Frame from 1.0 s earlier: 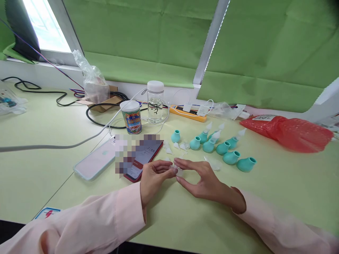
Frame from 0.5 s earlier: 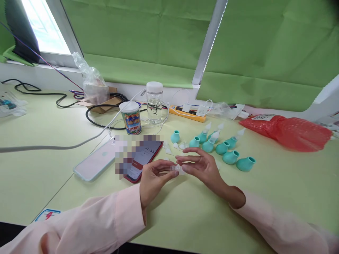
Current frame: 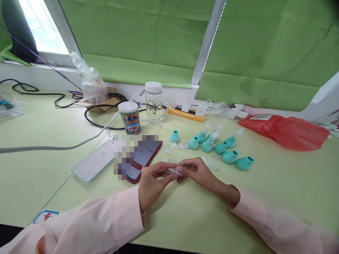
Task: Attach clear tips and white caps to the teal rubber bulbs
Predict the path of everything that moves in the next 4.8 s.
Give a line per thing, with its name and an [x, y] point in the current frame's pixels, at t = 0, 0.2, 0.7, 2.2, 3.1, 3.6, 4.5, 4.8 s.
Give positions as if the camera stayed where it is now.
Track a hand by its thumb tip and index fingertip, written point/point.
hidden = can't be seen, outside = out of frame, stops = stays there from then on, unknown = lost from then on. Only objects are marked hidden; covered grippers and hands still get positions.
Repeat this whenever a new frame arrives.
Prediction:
teal rubber bulb: [193, 144] [193, 144] [193, 144] [192, 169] [191, 176] [188, 180] [168, 189] [166, 182]
clear plastic tip: [176, 171] [176, 172] [178, 176] [177, 168] [177, 173] [174, 167] [178, 179] [178, 176]
white pointed cap: hidden [180, 159] [180, 159] [180, 159] [180, 159] [180, 159] [187, 168] [189, 174]
left hand: [179, 175]/[177, 167] [179, 175]/[178, 167] [182, 178]/[182, 173] [178, 169]/[177, 166] [181, 179]/[183, 172] [178, 168]/[179, 174] [183, 182]/[182, 183] [182, 182]/[181, 178]
right hand: [176, 171]/[172, 172] [177, 173]/[172, 172] [178, 177]/[174, 176] [189, 171]/[185, 168] [187, 191]/[184, 185] [181, 201]/[174, 185] [186, 171]/[179, 166] [192, 179]/[185, 174]

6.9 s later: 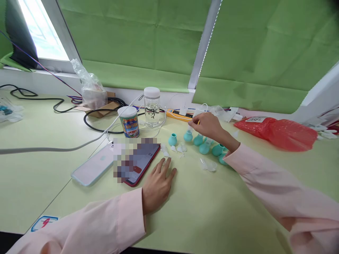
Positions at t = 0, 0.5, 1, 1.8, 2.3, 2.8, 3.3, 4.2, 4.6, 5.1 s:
clear plastic tip: [181, 148] [181, 148] [181, 151] [176, 173] [177, 178] [175, 174] stops
left hand: [169, 182]/[177, 171] [161, 172]/[171, 166] [166, 173]/[174, 170] [176, 177]/[176, 171] [177, 181]/[177, 176] [179, 178]/[177, 173] [177, 174]/[176, 168] [178, 175]/[177, 169] [178, 177]/[178, 172] [176, 173]/[179, 169]
right hand: [191, 123]/[192, 127] [188, 128]/[188, 124] [188, 152]/[184, 151] [184, 158]/[181, 156] [186, 162]/[184, 163] [180, 173]/[174, 171] [180, 176]/[172, 164] [181, 177]/[177, 170] [180, 179]/[176, 173] [220, 148]/[221, 140]

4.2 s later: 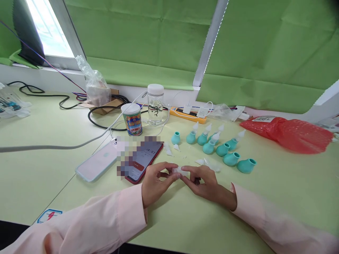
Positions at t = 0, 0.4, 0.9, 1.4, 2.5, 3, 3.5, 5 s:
teal rubber bulb: [230, 159] [230, 159] [230, 159] [232, 159] [196, 179] [193, 178] [195, 186] [172, 187]
clear plastic tip: [179, 172] [180, 175] [180, 172] [179, 168] [185, 177] [181, 176] [184, 184] [182, 177]
white pointed cap: [200, 162] [200, 162] [200, 162] [200, 162] [200, 162] [200, 162] [200, 162] [193, 169]
left hand: [181, 174]/[180, 169] [181, 176]/[181, 171] [178, 173]/[182, 168] [179, 173]/[182, 166] [185, 181]/[186, 177] [184, 180]/[184, 175] [184, 188]/[192, 185] [188, 182]/[183, 192]
right hand: [184, 177]/[180, 170] [183, 178]/[179, 172] [225, 148]/[226, 139] [234, 159]/[239, 156] [189, 180]/[191, 182] [194, 180]/[189, 178] [191, 195]/[193, 195] [194, 173]/[190, 166]

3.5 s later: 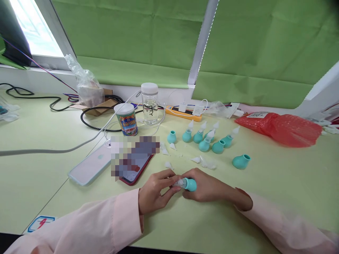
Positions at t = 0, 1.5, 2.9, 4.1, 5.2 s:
teal rubber bulb: [190, 185] [166, 188] [160, 196] [165, 198] hidden
white pointed cap: [196, 160] [187, 168] [183, 172] [185, 176] hidden
left hand: [179, 187]/[188, 183] [183, 181]/[179, 191] [176, 178]/[181, 189] [182, 181]/[183, 193] [170, 175]/[177, 167]
right hand: [187, 194]/[189, 193] [189, 171]/[185, 165] [184, 176]/[185, 173] [185, 182]/[181, 178] unknown

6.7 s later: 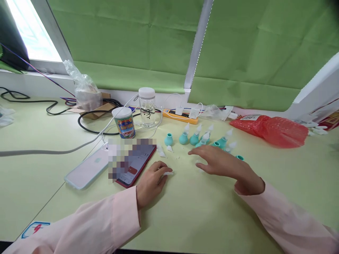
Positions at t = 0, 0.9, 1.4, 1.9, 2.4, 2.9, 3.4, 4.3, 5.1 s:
clear plastic tip: hidden [176, 171] [174, 169] [176, 172] [171, 171] [176, 186] [174, 179] [175, 180] [175, 183]
left hand: [165, 175]/[173, 172] [170, 178]/[177, 172] [167, 180]/[176, 172] [170, 180]/[180, 171] [170, 174]/[175, 169] [178, 190]/[180, 184] [175, 183]/[177, 175] [175, 181]/[179, 179] [176, 185]/[177, 179]
right hand: [198, 163]/[189, 156] [194, 164]/[184, 163] [179, 162]/[174, 162] [182, 168]/[182, 169] [181, 174]/[180, 173] [184, 173]/[182, 171] [182, 183]/[180, 181] [182, 181]/[178, 176] [178, 185]/[179, 182]

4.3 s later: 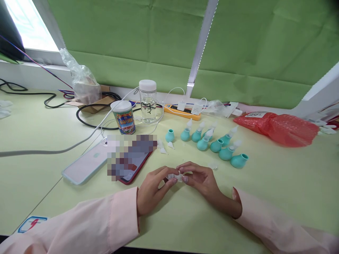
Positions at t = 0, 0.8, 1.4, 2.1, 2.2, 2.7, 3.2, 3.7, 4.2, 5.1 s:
teal rubber bulb: [239, 161] [239, 161] [239, 161] [239, 161] [239, 161] [239, 160] [220, 173] [190, 191] [193, 183] [190, 182]
clear plastic tip: [176, 177] [176, 180] [175, 178] [182, 178] [177, 177] [168, 168] [166, 166] [176, 180] [175, 178] [174, 182]
left hand: [176, 179]/[180, 177] [177, 183]/[178, 176] [176, 181]/[178, 177] [174, 181]/[184, 175] [173, 180]/[182, 175] [171, 168]/[177, 162] [170, 169]/[173, 163] [179, 187]/[181, 175] [177, 181]/[181, 175] [178, 187]/[177, 179]
right hand: [183, 179]/[180, 173] [179, 183]/[180, 180] [180, 178]/[176, 180] [185, 174]/[181, 171] [202, 165]/[198, 160] [236, 160]/[239, 155] [213, 176]/[213, 165] [185, 196]/[180, 178] [185, 186]/[186, 182] [184, 188]/[185, 185]

